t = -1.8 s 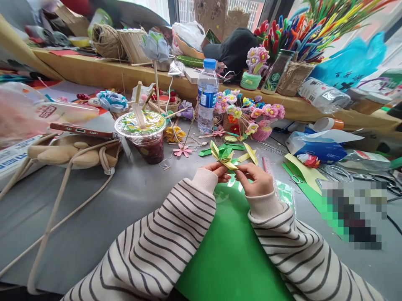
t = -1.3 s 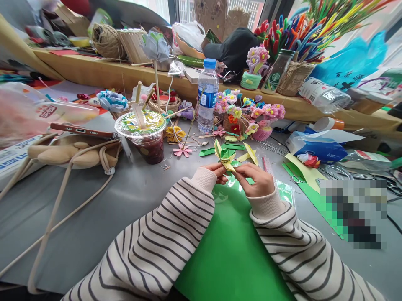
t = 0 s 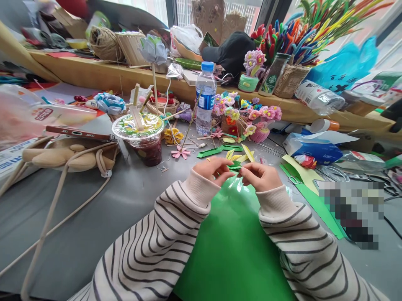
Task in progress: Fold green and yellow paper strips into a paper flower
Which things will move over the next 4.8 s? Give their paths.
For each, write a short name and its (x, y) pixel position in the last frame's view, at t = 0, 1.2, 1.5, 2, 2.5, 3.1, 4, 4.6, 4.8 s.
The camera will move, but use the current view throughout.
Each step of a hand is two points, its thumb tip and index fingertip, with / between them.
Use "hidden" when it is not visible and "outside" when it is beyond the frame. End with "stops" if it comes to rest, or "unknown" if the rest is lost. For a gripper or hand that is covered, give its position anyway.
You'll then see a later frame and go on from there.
green and yellow paper flower: (233, 166) (228, 171) (228, 171) (228, 172) (229, 173) (228, 176) (226, 181) stops
left hand: (236, 175)/(236, 166) (230, 166)/(230, 165) (230, 167)/(230, 166) (229, 166)/(230, 165) (231, 169)/(232, 166) (230, 166)/(231, 165) stops
right hand: (239, 169)/(239, 174) (236, 173)/(234, 171) (238, 174)/(233, 171) (237, 176)/(233, 172) (238, 173)/(233, 172) (238, 178)/(235, 174) (240, 177)/(234, 172) (241, 182)/(234, 176) (241, 178)/(235, 174)

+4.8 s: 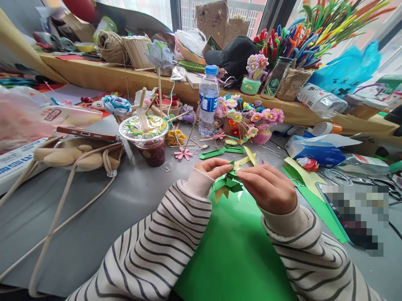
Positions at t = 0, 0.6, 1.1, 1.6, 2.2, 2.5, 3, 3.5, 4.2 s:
right hand: (243, 180)/(238, 176) (242, 179)/(237, 170) (245, 176)/(240, 173) (244, 180)/(240, 178) (249, 180)/(241, 171) (251, 180)/(243, 172) (243, 179)/(239, 172) (241, 183)/(235, 181) (241, 185)/(235, 182)

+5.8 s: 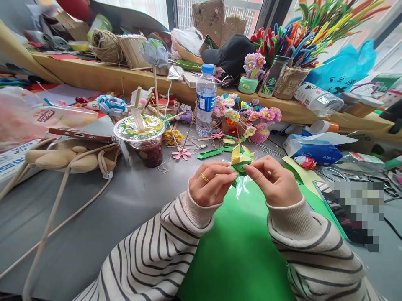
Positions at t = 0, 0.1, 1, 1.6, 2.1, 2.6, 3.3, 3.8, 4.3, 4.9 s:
left hand: (234, 178)/(238, 179) (235, 179)/(239, 180) (232, 177)/(238, 178) (233, 180)/(241, 180) (232, 173)/(236, 169) (234, 177)/(241, 175) (238, 177)/(236, 180) (242, 180)/(238, 182) (244, 181)/(234, 185) (247, 180)/(239, 179)
right hand: (246, 169)/(248, 174) (247, 167)/(248, 174) (241, 175)/(246, 172) (245, 170)/(249, 170) (238, 175)/(242, 172) (246, 175)/(248, 172) (242, 181)/(245, 173) (244, 176)/(246, 173) (246, 171)/(248, 174) (240, 173)/(244, 174)

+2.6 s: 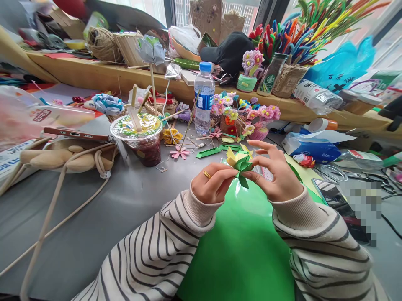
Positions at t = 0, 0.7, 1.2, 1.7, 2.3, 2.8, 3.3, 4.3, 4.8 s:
left hand: (232, 176)/(239, 174) (236, 175)/(234, 179) (240, 179)/(236, 180) (242, 179)/(232, 183) (245, 178)/(237, 178) (244, 180)/(239, 182) (236, 176)/(235, 182) (233, 179)/(232, 187) (230, 183)/(229, 189)
right hand: (244, 173)/(246, 170) (240, 179)/(243, 172) (242, 175)/(243, 172) (243, 170)/(246, 172) (238, 172)/(242, 173) (242, 174)/(246, 172) (242, 179)/(243, 178) (242, 181)/(247, 180) (245, 182)/(248, 175)

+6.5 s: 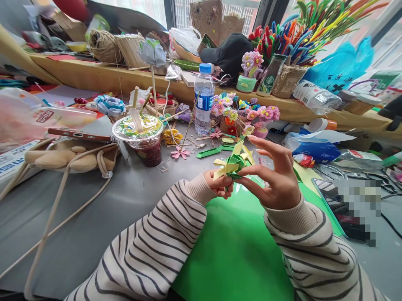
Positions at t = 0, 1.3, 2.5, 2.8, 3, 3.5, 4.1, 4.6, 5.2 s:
left hand: (232, 178)/(234, 181) (232, 174)/(233, 175) (237, 177)/(229, 181) (235, 174)/(231, 179) (232, 169)/(228, 179) (235, 173)/(223, 186) (237, 171)/(229, 182) (239, 181)/(232, 185) (237, 183)/(228, 186)
right hand: (239, 179)/(239, 175) (245, 174)/(248, 168) (241, 170)/(243, 171) (241, 170)/(243, 171) (233, 181)/(240, 173) (239, 176)/(241, 175) (238, 174)/(239, 170) (237, 173)/(242, 173) (238, 172)/(242, 175)

